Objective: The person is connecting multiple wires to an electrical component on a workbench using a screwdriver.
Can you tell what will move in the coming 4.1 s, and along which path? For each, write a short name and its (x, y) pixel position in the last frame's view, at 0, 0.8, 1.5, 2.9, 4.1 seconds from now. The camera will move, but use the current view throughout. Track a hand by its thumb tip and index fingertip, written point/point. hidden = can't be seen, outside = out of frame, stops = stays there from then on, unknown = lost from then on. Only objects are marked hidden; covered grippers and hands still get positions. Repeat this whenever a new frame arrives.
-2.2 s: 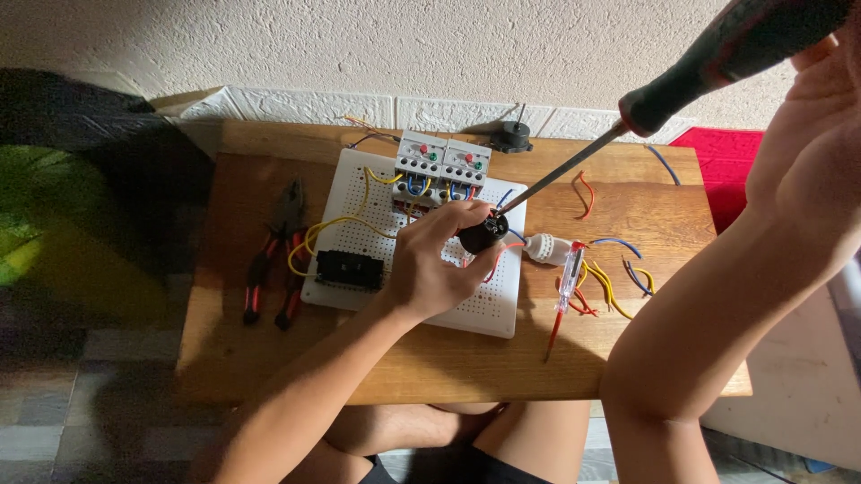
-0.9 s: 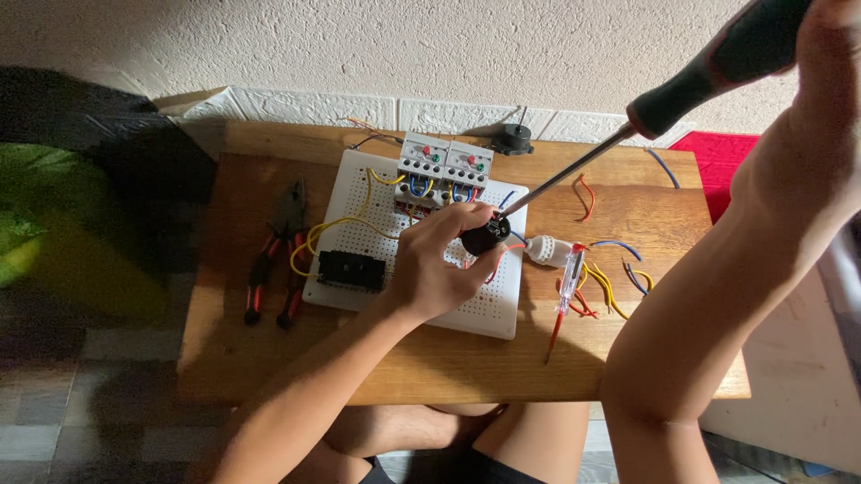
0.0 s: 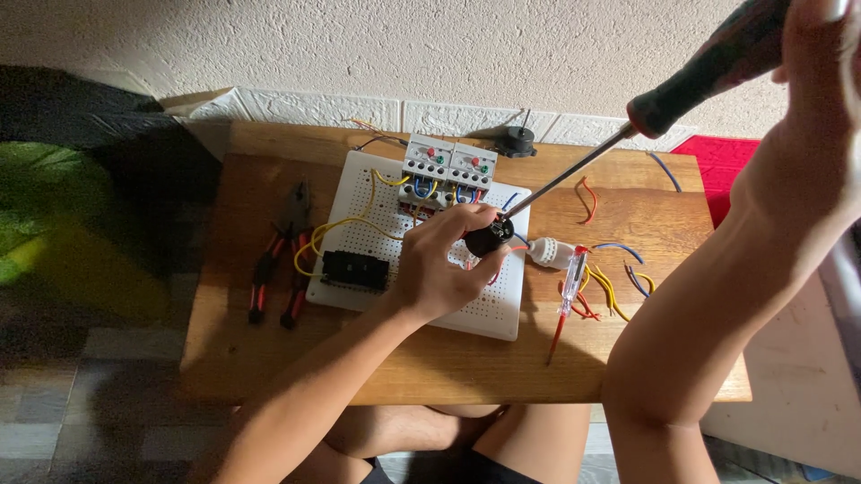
green-handled screwdriver: (659, 109) (658, 112) (656, 120) (773, 165) (616, 245)
left hand: (505, 245)/(493, 222) (505, 247)/(493, 222) (505, 247)/(493, 223) (503, 247)/(497, 213) (517, 252)/(511, 207)
right hand: outside/(792, 57) (844, 17)/(842, 2) (855, 31)/outside (784, 69)/(771, 94) (603, 179)/(619, 168)

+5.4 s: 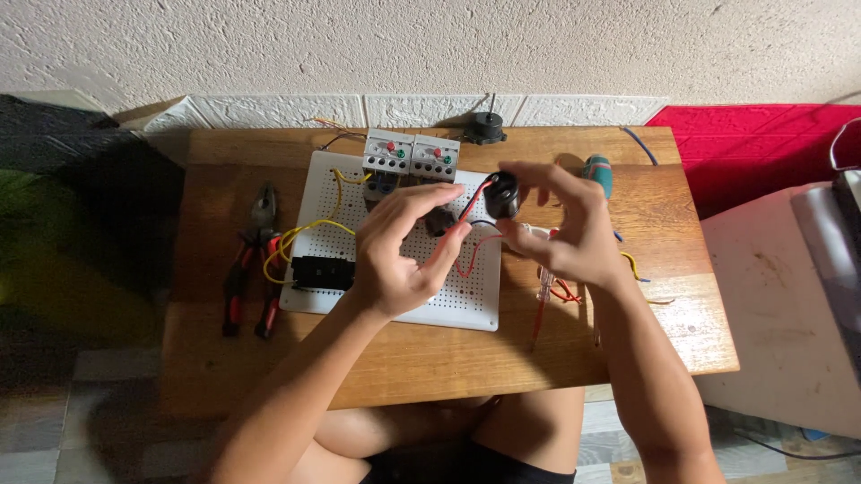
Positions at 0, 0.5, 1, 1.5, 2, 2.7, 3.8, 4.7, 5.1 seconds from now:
black round lamp socket: (502, 195) (522, 167) (529, 190) (519, 218) (509, 216) (517, 198) (513, 206) (507, 207) (504, 207)
short dark blue wire: (478, 198) (478, 198) (478, 198) (471, 205) (473, 201) (483, 204) (485, 211) (481, 219) (478, 221)
red socket lead wire: (472, 202) (491, 200) (489, 208) (465, 222) (461, 213) (467, 210) (461, 212) (456, 212) (453, 213)
left hand: (470, 227)/(462, 198) (465, 233)/(477, 230) (442, 228)/(466, 212) (441, 232)/(450, 219) (453, 238)/(461, 238) (469, 230)/(470, 236) (466, 229)/(473, 219) (465, 231)/(475, 221) (458, 235)/(466, 231)
right hand: (496, 229)/(503, 169) (520, 191)/(522, 141) (531, 213)/(527, 177) (547, 198)/(532, 177) (494, 237)/(496, 196) (506, 215)/(510, 179) (502, 224)/(502, 182) (490, 225)/(495, 191) (487, 229)/(490, 181)

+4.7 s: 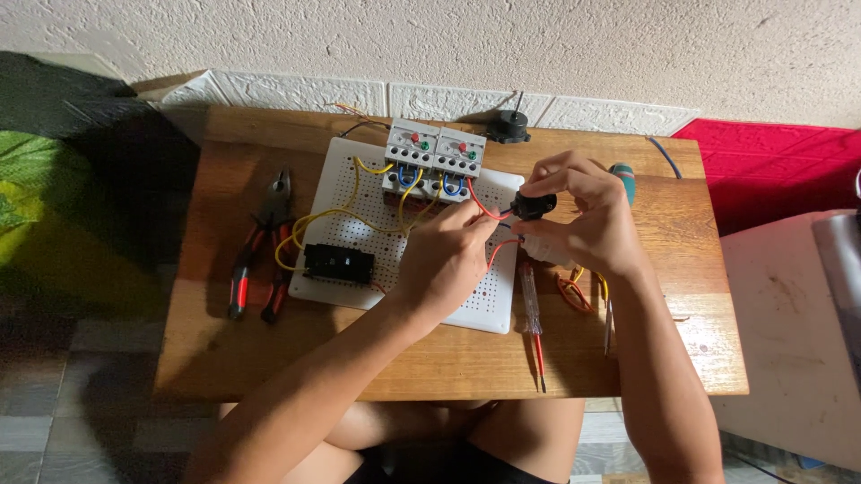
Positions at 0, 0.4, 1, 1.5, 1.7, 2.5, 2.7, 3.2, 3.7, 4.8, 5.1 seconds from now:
black round lamp socket: (533, 204) (530, 204) (516, 210) (516, 209) (518, 198) (510, 196) (513, 197) (512, 202) (514, 203) (512, 211) (513, 215)
short dark blue wire: (503, 215) (500, 217) (485, 227) (487, 224) (489, 223) (493, 219) (496, 218) (504, 214) (503, 214) (506, 221) (509, 231)
red socket lead wire: (480, 206) (478, 206) (475, 204) hidden hidden hidden hidden (462, 188) stops
left hand: (487, 226)/(498, 217) (479, 230)/(488, 226) (465, 230)/(471, 234) (495, 229)/(505, 214) (488, 227)/(503, 216) (487, 229)/(478, 236) (481, 227)/(487, 228) (488, 219)/(497, 219) (488, 218)/(499, 219) (493, 221)/(505, 220) (500, 226)/(510, 226)
right hand: (513, 222)/(522, 187) (510, 225)/(519, 176) (499, 229)/(500, 193) (495, 235)/(497, 180) (505, 235)/(499, 194) (511, 213)/(512, 200) (510, 213)/(511, 198) (538, 216)/(517, 186) (515, 222)/(508, 187) (523, 224)/(507, 188) (524, 223)/(507, 193)

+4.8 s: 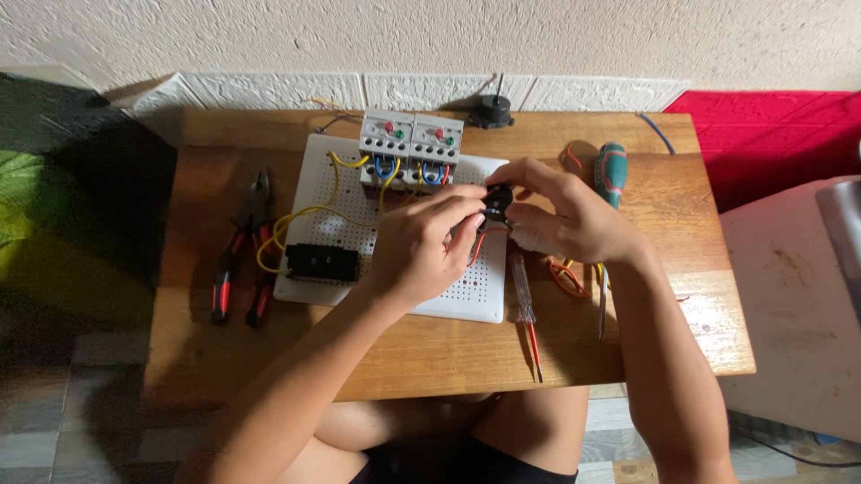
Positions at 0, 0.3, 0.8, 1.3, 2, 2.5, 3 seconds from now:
green-handled screwdriver: (611, 194) (611, 194) (611, 194) (607, 223) (583, 124) (571, 70) (565, 70)
right hand: (509, 215)/(490, 177) (511, 214)/(491, 183) (536, 202)/(527, 171) (596, 174)/(616, 154) unknown

